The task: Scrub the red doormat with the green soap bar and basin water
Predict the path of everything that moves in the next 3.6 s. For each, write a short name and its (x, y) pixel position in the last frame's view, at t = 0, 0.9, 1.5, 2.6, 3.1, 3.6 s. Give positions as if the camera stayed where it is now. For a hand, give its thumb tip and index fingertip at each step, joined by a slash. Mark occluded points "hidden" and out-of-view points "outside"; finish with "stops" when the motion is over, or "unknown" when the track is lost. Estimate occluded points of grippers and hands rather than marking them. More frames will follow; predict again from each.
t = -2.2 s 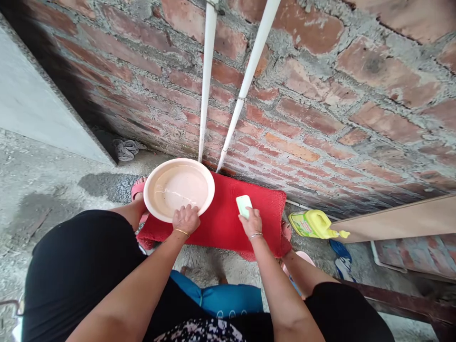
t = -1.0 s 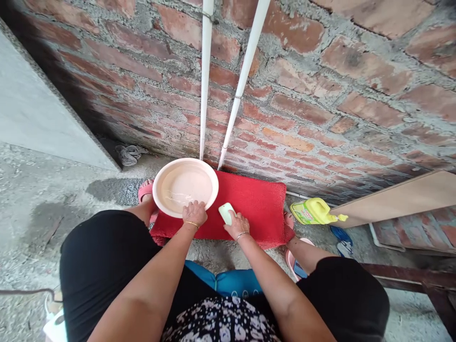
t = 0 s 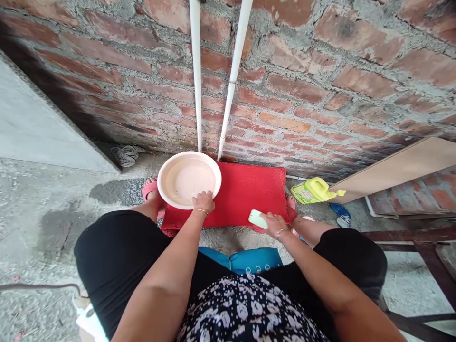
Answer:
light green soap bar: (258, 219) (261, 210) (238, 204) hidden (239, 194) (278, 198)
left hand: (212, 202)/(210, 197) (211, 202)/(210, 197) (213, 193)/(211, 190) (214, 191)/(213, 188) (211, 205)/(207, 199) (213, 201)/(207, 197)
right hand: (266, 228)/(260, 217) (267, 222)/(264, 208) (244, 212)/(240, 203) unknown

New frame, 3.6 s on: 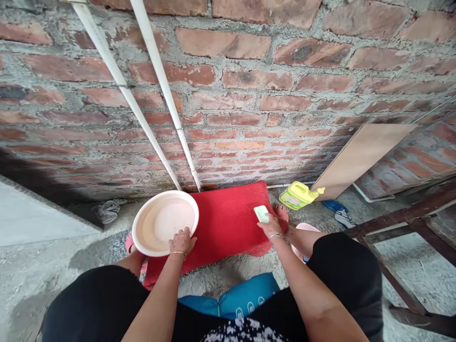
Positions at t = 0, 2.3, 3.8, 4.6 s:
light green soap bar: (262, 215) (245, 203) (267, 202) (254, 190)
right hand: (260, 223)/(265, 214) (235, 209)/(240, 205) (262, 207)/(269, 203) (252, 195)/(257, 190)

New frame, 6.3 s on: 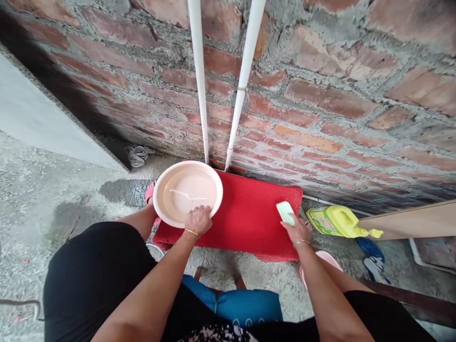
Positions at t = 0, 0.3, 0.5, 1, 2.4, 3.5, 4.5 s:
light green soap bar: (286, 213) (273, 210) (233, 212) (290, 217) (272, 196) (313, 207) (222, 217)
right hand: (283, 222)/(289, 214) (270, 219)/(278, 211) (232, 222)/(236, 210) (283, 222)/(293, 218) (267, 203)/(275, 197) (303, 209)/(315, 209) (220, 228)/(223, 218)

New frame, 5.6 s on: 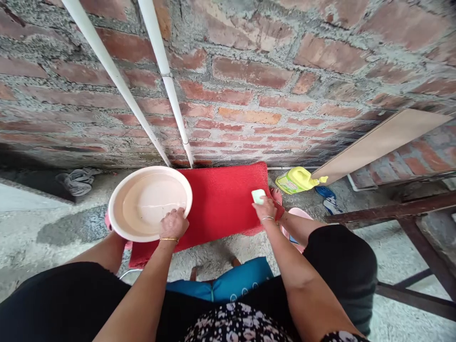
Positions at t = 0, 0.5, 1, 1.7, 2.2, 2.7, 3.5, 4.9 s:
light green soap bar: (259, 198) (199, 232) (271, 215) (277, 210) (236, 222) (214, 228) (190, 243) (267, 216)
right hand: (254, 205)/(260, 199) (203, 242)/(207, 230) (260, 222)/(268, 218) (274, 217)/(280, 211) (237, 236)/(240, 224) (216, 243)/(215, 229) (197, 252)/(197, 242) (265, 225)/(271, 219)

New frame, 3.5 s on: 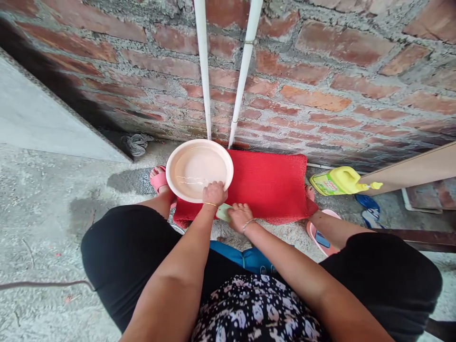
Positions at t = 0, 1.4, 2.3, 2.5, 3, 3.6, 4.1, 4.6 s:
light green soap bar: (224, 213) (300, 207) (291, 202) (243, 202) (289, 197) (234, 207) (280, 203) (275, 208)
right hand: (229, 222)/(229, 214) (297, 215)/(303, 212) (288, 210)/(294, 207) (248, 213)/(246, 205) (284, 204)/(290, 203) (239, 218)/(240, 210) (276, 213)/(281, 212) (275, 220)/(278, 215)

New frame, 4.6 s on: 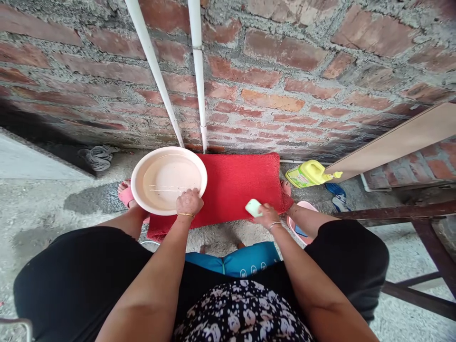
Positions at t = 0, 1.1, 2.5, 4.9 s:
light green soap bar: (254, 208) hidden (201, 216) hidden

